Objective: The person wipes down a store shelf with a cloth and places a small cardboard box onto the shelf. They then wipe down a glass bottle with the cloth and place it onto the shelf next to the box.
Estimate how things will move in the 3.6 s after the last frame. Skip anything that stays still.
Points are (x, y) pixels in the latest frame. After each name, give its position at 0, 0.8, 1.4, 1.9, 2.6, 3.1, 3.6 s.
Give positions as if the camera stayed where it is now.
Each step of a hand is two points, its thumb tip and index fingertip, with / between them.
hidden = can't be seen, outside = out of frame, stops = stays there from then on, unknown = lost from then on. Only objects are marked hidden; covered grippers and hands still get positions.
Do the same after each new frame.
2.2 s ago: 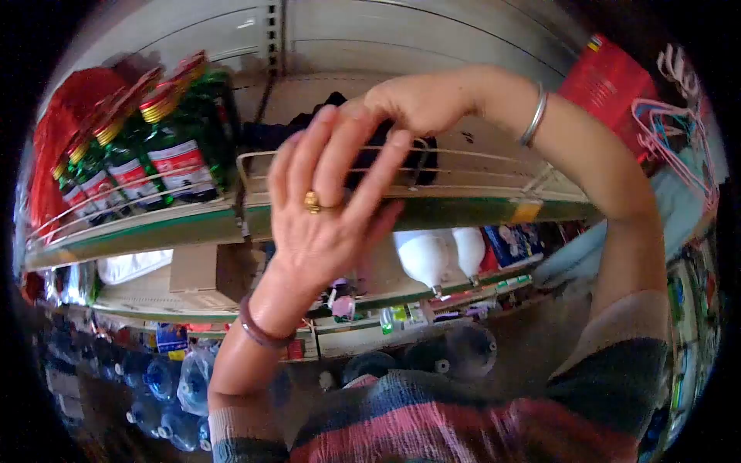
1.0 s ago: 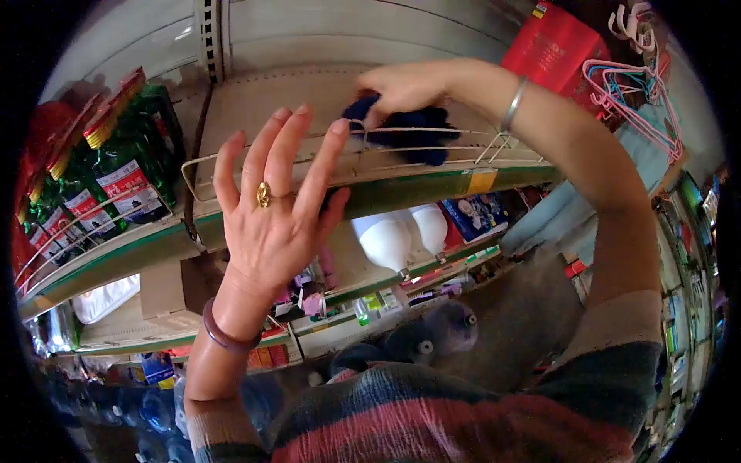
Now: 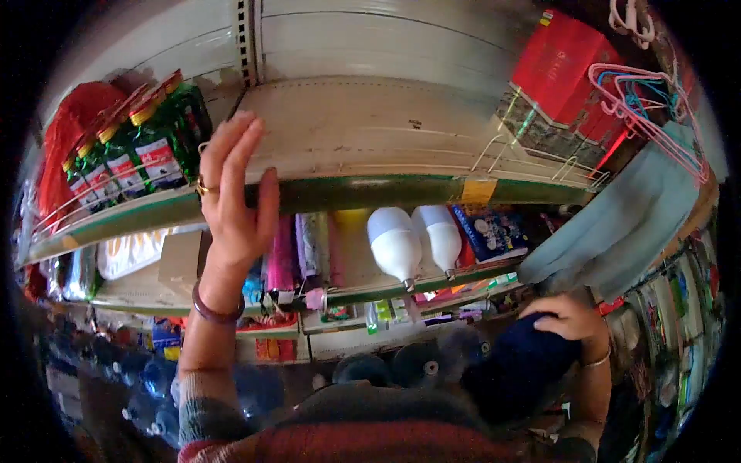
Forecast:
dark blue cloth: (521, 368) (362, 34) (382, 109) (422, 102) (398, 118) (331, 158) (434, 271)
left hand: (260, 165)/(261, 120) (217, 172)/(219, 134) (228, 173)/(222, 131) (227, 169)/(222, 134) (228, 170)/(224, 133) (210, 174)/(215, 135) (249, 154)/(257, 119)
right hand: (542, 324)/(530, 318) outside (402, 131)/(384, 104) (388, 94)/(404, 90) (413, 125)/(386, 103) (341, 231)/(325, 200) (471, 280)/(456, 233)

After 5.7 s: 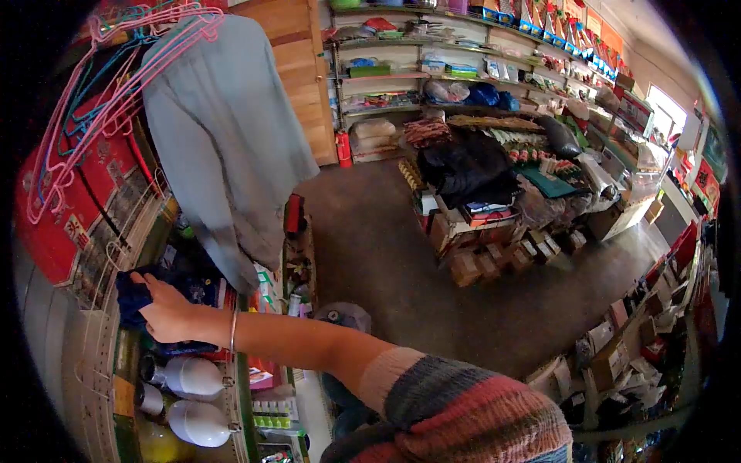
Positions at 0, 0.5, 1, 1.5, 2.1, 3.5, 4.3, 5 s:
dark blue cloth: hidden hidden (141, 304) (139, 295) (144, 299) (140, 307) (146, 328) (162, 367)

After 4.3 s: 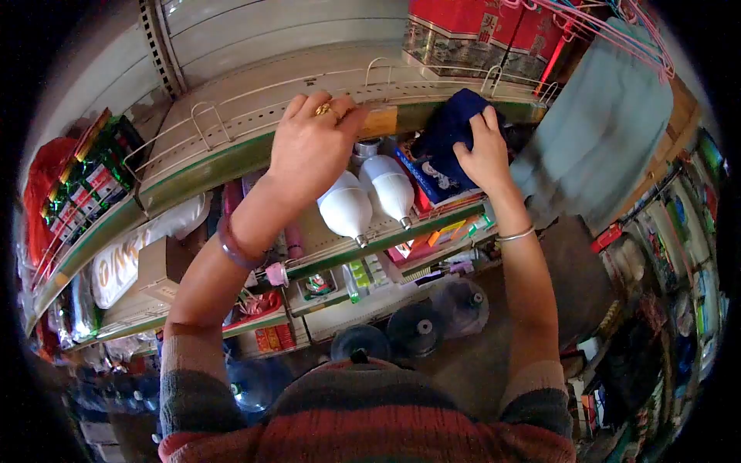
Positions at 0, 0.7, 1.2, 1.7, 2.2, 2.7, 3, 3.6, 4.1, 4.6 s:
dark blue cloth: (452, 133) (444, 164) (424, 165) (418, 169) (417, 173) stops
left hand: (347, 130)/(361, 113) (359, 115)/(368, 107) (358, 114)/(370, 106) (355, 122)/(370, 105) (361, 127)/(369, 112) (367, 127)/(374, 115) (368, 129)/(375, 115) (366, 128)/(374, 114) (362, 125)/(373, 111) (369, 115)/(378, 109)
right hand: (458, 143)/(469, 118) (447, 137)/(442, 121) (423, 139)/(417, 109) (415, 138)/(418, 109) (417, 141)/(413, 107) (413, 141)/(414, 109) (414, 138)/(412, 109) (410, 140)/(405, 108) (409, 140)/(409, 106) (416, 140)/(413, 105)

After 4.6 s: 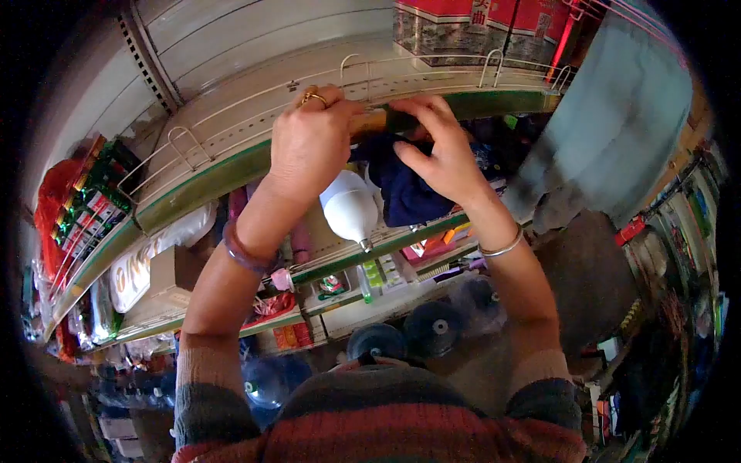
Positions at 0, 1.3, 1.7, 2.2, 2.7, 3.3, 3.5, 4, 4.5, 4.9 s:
dark blue cloth: (408, 185) (483, 131) (309, 159) (149, 253) (158, 338) (109, 264) (93, 284) (78, 302) (75, 320) (145, 378)
left hand: (346, 120)/(357, 112) (348, 134)/(357, 114) (275, 224)/(273, 201) (159, 315)/(152, 303) (156, 342)/(164, 317) (123, 283)/(107, 262) (104, 295)/(86, 283) (86, 308)/(70, 300) (75, 330)/(70, 326) (139, 378)/(138, 375)
right hand: (404, 143)/(397, 104) (487, 114)/(504, 99) (298, 178)/(304, 139) (145, 262)/(132, 234) (168, 358)/(136, 331) (175, 325)/(155, 300) (160, 316)/(142, 292) (148, 310)/(145, 298) (155, 314)/(149, 299) (171, 338)/(161, 330)

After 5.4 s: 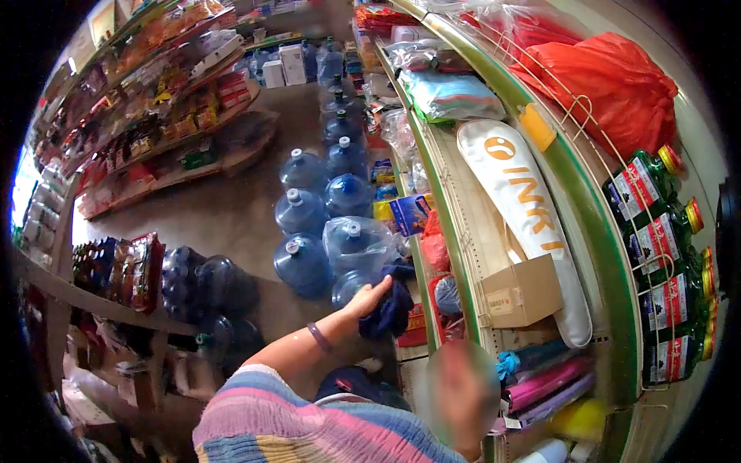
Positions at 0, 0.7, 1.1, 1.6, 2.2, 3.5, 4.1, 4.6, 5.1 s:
dark blue cloth: (388, 306) (391, 334) (319, 370) (235, 344) (191, 310) (182, 310) (184, 326) (197, 352) (214, 394)
left hand: (387, 278)/(382, 295) (376, 324)/(391, 337) (294, 401)/(301, 387) (187, 347)/(193, 338) (146, 290)/(145, 283) (128, 253)/(131, 254) (123, 275)/(127, 273) (132, 316)/(136, 317) (187, 424)/(186, 420)
right hand: (446, 374)/(457, 351) (385, 368)/(384, 347) (302, 421)/(300, 401) (197, 350)/(193, 341) (167, 261)/(164, 261) (149, 245)/(151, 254) (152, 256)/(152, 261) (139, 281)/(141, 288) (146, 380)/(149, 388)

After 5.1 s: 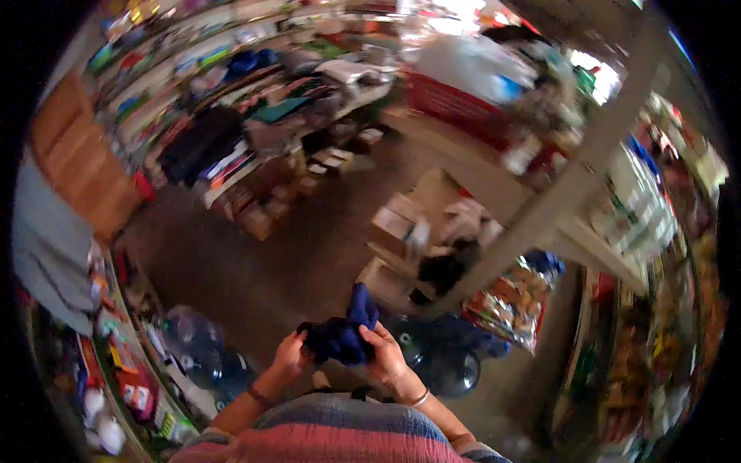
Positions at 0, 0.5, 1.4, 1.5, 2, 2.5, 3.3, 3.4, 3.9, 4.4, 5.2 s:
dark blue cloth: (342, 333) (263, 280) (234, 365) (235, 367) (246, 359) (275, 286) (191, 142) stops
left hand: (303, 330)/(310, 327) (202, 341)/(206, 339) (169, 368)/(177, 353) (175, 372)/(180, 354) (196, 339)/(195, 334) (183, 274)/(190, 271) (165, 203)/(175, 197) (162, 186)/(172, 180) (196, 128)/(196, 128) (249, 107)/(247, 104) (274, 95)/(266, 94)
right hand: (364, 333)/(354, 328) (219, 277)/(214, 268) (185, 354)/(160, 350) (193, 358)/(173, 358) (193, 331)/(190, 332) (236, 243)/(234, 238) (181, 98)/(183, 105) (191, 92)/(179, 104) (205, 113)/(195, 124) (264, 96)/(260, 101) (275, 97)/(276, 93)

